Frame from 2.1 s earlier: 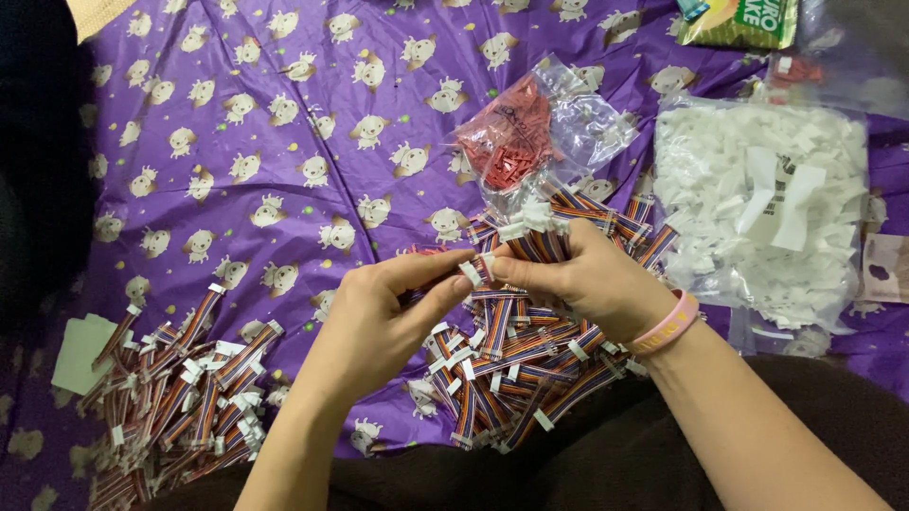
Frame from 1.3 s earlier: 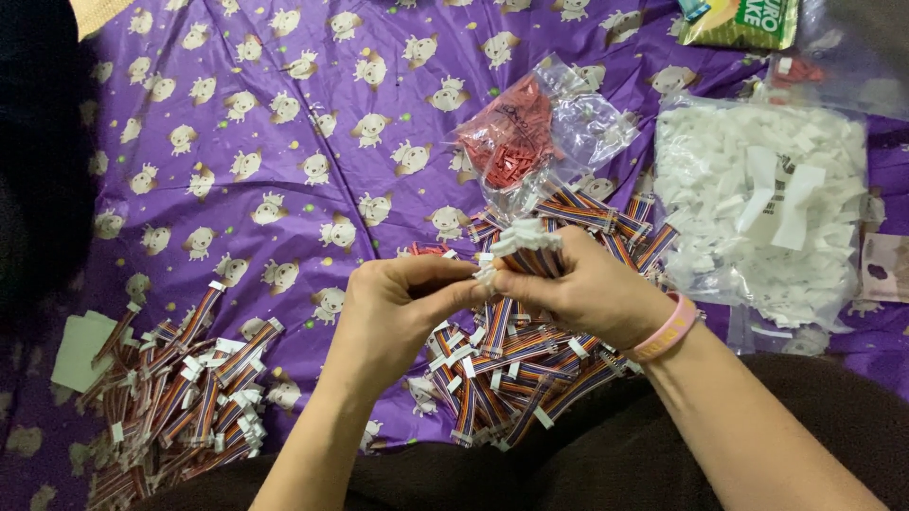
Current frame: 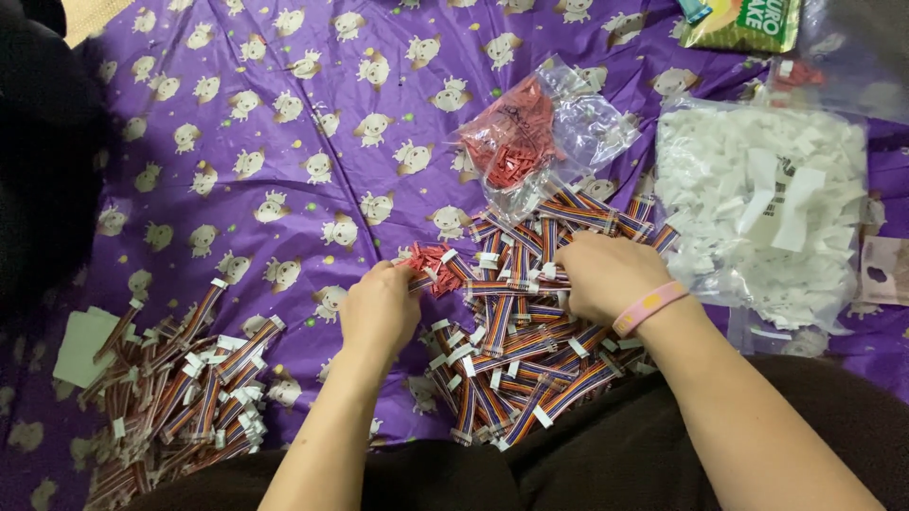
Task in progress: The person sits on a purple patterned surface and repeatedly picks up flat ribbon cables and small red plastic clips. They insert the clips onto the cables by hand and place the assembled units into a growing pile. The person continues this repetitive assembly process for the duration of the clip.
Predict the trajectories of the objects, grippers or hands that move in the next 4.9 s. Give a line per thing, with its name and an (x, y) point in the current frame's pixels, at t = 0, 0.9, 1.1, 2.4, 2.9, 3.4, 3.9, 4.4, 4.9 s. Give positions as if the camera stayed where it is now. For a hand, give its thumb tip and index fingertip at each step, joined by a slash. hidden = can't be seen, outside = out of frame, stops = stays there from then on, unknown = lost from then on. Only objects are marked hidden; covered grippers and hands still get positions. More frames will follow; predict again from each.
bundle of striped ribbon cables: (609, 206) (561, 215) (540, 230) (557, 261) (550, 245) (544, 243) (545, 243) (537, 255) (548, 225)
striped ribbon cable with white connector: (418, 282) (446, 252) (453, 255) (481, 295) (457, 282) (457, 281) (458, 277) (460, 284) (479, 262)
left hand: (413, 296)/(416, 284) (474, 267)/(478, 260) (481, 268)/(487, 260) (490, 285)/(503, 267) (485, 295)/(483, 262) (490, 285)/(486, 253) (492, 294)/(482, 255) (487, 286)/(486, 262) (507, 272)/(503, 252)
right hand: (571, 293)/(573, 282) (511, 261)/(505, 233) (493, 274)/(496, 264) (499, 257)/(509, 256) (493, 267)/(492, 255) (487, 267)/(509, 281) (484, 257)/(516, 281) (490, 283)/(512, 303) (498, 254)/(503, 270)

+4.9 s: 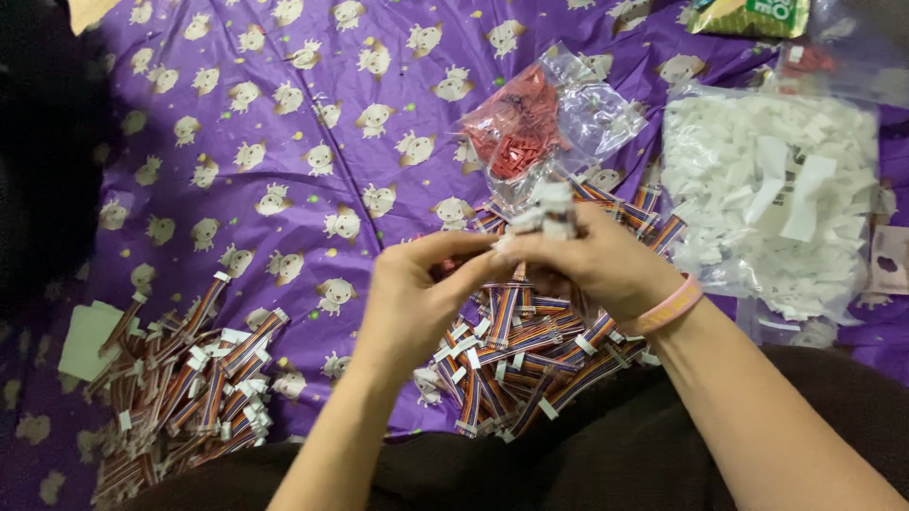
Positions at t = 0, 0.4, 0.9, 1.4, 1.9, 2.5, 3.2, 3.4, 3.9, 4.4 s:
bundle of striped ribbon cables: (551, 217) (623, 196) (584, 228) (592, 229) (599, 211) (590, 207) (543, 230) (550, 231) (550, 233) (548, 242)
striped ribbon cable with white connector: (480, 255) (494, 270) (510, 285) (480, 225) (499, 225) (498, 235) hidden hidden hidden hidden
striped ribbon cable with white connector: hidden (513, 324) (453, 250) (412, 234) (394, 273) (393, 270) (456, 249) (458, 251) (452, 262) (454, 268)
left hand: (509, 265)/(505, 244) (519, 341)/(516, 319) (483, 258)/(489, 258) (446, 236)/(447, 237) (399, 286)/(390, 286) (405, 284)/(397, 282) (488, 265)/(487, 238) (486, 264)/(487, 240) (482, 279)/(481, 251) (477, 279)/(484, 248)
right hand: (500, 247)/(505, 264) (570, 181)/(584, 176) (520, 246)/(520, 258) (524, 218)/(517, 227) (536, 228)/(539, 213) (536, 233)/(530, 222) (491, 258)/(492, 256) (492, 255)/(492, 252) (496, 262)/(491, 252) (487, 258)/(492, 264)

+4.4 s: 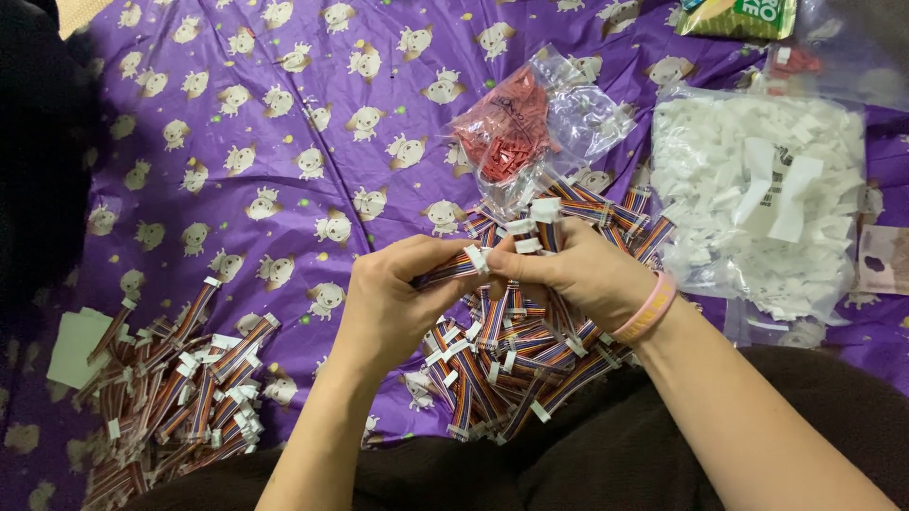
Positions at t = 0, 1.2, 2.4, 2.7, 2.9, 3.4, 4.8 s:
bundle of striped ribbon cables: (543, 241) (537, 253) (610, 199) (597, 217) (601, 216) (591, 212) (537, 230)
striped ribbon cable with white connector: (449, 268) (455, 284) (502, 263) (513, 258) (506, 259) (502, 225) hidden
striped ribbon cable with white connector: hidden hidden (468, 291) (452, 279) (423, 258) (405, 278) (422, 254)
left hand: (472, 279)/(478, 248) (485, 290)/(487, 266) (471, 304)/(476, 293) (464, 285)/(472, 275) (449, 262)/(455, 260) (408, 292)/(403, 282) (434, 271)/(444, 272)
right hand: (482, 258)/(487, 264) (484, 279)/(486, 301) (545, 196)/(554, 206) (531, 221)/(542, 244) (537, 232)/(539, 227) (531, 235)/(533, 229) (486, 265)/(492, 269)

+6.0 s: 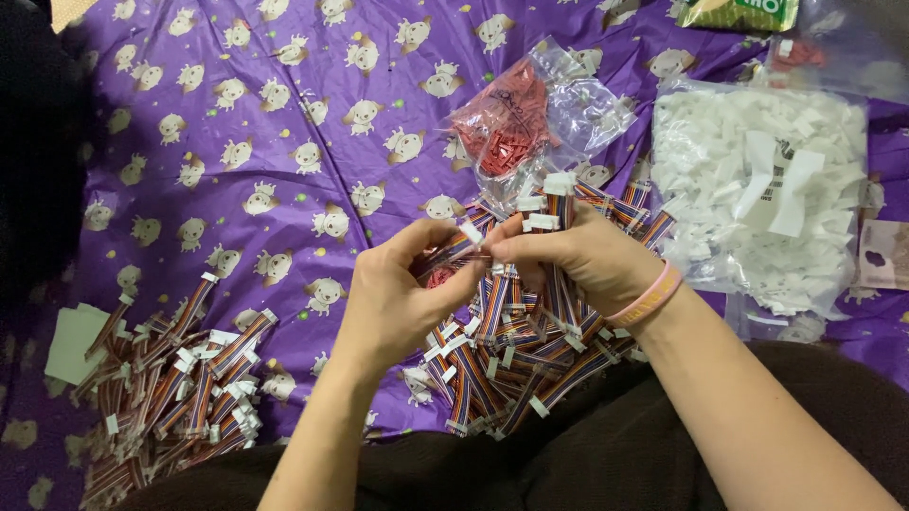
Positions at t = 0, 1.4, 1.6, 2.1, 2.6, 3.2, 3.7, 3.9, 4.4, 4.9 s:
bundle of striped ribbon cables: (554, 230) (548, 232) (546, 229) (535, 232) (547, 233) (622, 194) (567, 223) (579, 217) (576, 210) (563, 206)
striped ribbon cable with white connector: (447, 250) (456, 262) (455, 257) (456, 262) (457, 258) (482, 267) (500, 273) (503, 271) (488, 262) (496, 262)
striped ribbon cable with white connector: hidden hidden hidden hidden hidden (491, 296) (456, 270) (421, 246) (426, 281) (417, 256)
left hand: (484, 273)/(470, 242) (476, 267)/(482, 235) (480, 265)/(479, 234) (472, 267)/(476, 245) (486, 262)/(478, 248) (490, 314)/(475, 312) (463, 286)/(464, 280) (444, 263)/(449, 258) (417, 288)/(418, 286) (428, 275)/(419, 266)
right hand: (490, 252)/(493, 250) (487, 243)/(489, 250) (486, 242)/(488, 253) (485, 257)/(481, 260) (492, 250)/(488, 266) (562, 170)/(575, 183) (515, 250)/(514, 262) (522, 231)/(525, 226) (513, 229)/(517, 219) (510, 238)/(510, 234)

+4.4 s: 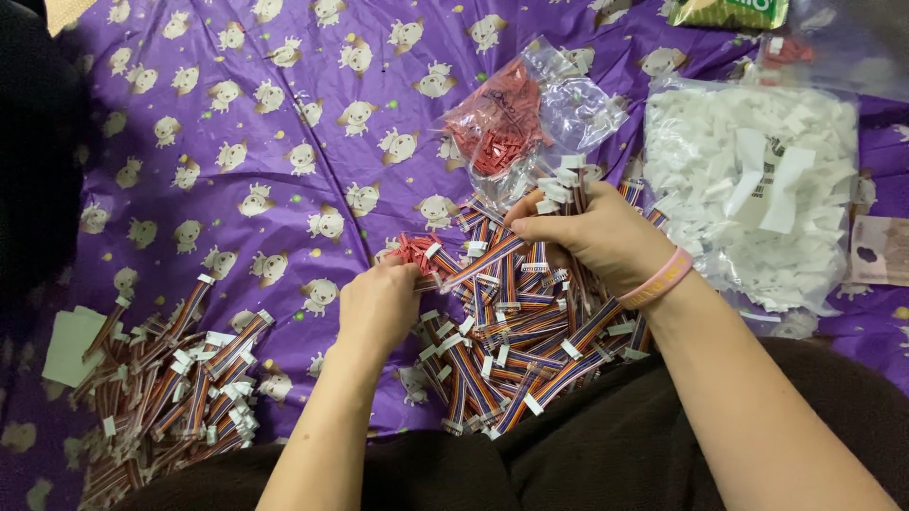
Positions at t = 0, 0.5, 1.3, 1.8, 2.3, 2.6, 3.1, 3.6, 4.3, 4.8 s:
bundle of striped ribbon cables: (570, 210) (557, 206) (544, 221) (549, 220) (545, 216) (542, 217) (542, 216) (537, 222) (539, 219) (525, 236)
striped ribbon cable with white connector: (423, 282) (413, 257) (480, 261) (457, 252) (448, 243) (453, 240) (446, 250) (451, 257) (445, 258) (452, 267)
left hand: (414, 289)/(415, 287) (424, 276)/(415, 267) (476, 259)/(489, 244) (476, 254)/(478, 234) (481, 250)/(467, 228) (489, 261)/(467, 221) (477, 262)/(465, 230) (475, 268)/(477, 231) (464, 258)/(466, 238) (480, 272)/(475, 257)
right hand: (507, 230)/(511, 220) (504, 239)/(504, 234) (487, 232)/(487, 237) (491, 230)/(489, 232) (491, 235)/(487, 232) (487, 241)/(484, 239) (486, 248)/(484, 235) (480, 252)/(486, 251) (481, 248)/(487, 248) (484, 266)/(483, 272)

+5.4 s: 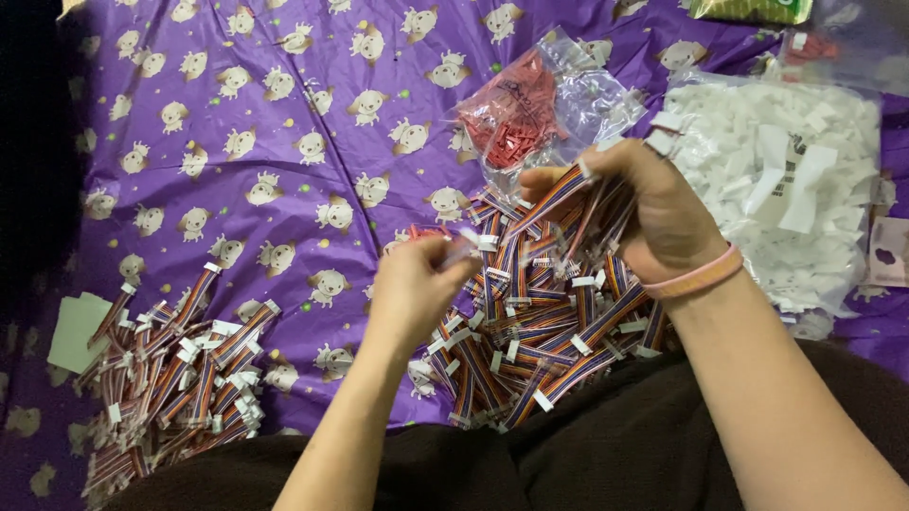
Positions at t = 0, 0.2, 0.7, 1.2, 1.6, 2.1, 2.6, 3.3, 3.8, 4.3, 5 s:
bundle of striped ribbon cables: (611, 202) (616, 202) (589, 198) (592, 204) (593, 206) (587, 206) (578, 211) (568, 214) (580, 209) (571, 209) (544, 215)
striped ribbon cable with white connector: (548, 203) (570, 185) (539, 231) (514, 268) (503, 276) hidden hidden hidden hidden hidden hidden
striped ribbon cable with white connector: (454, 253) (473, 282) (480, 254) (466, 247) (444, 229) (513, 269) (528, 289) (529, 289) (383, 254) (394, 262) (458, 251)
striped ribbon cable with white connector: hidden (457, 259) (503, 219) (479, 213) (455, 201) (517, 245) (517, 248) (502, 260) (492, 268) (490, 263) hidden
left hand: (481, 260)/(475, 272) (490, 289)/(477, 304) (495, 287)/(487, 277) (506, 254)/(503, 263) (475, 227)/(480, 235) (509, 273)/(514, 257) (516, 269)/(510, 260) (515, 264)/(514, 263) (390, 274)/(392, 271) (395, 278)/(388, 270) (495, 270)/(498, 236)
right hand: (584, 157)/(566, 176) (618, 139)/(594, 160) (537, 203)/(548, 219) (533, 230)/(539, 222) (528, 235)/(533, 229) (523, 226)/(534, 230) (511, 231)/(522, 238) (502, 233)/(514, 234) (514, 227)/(523, 223) (508, 248)/(513, 239) (486, 245)/(502, 253)

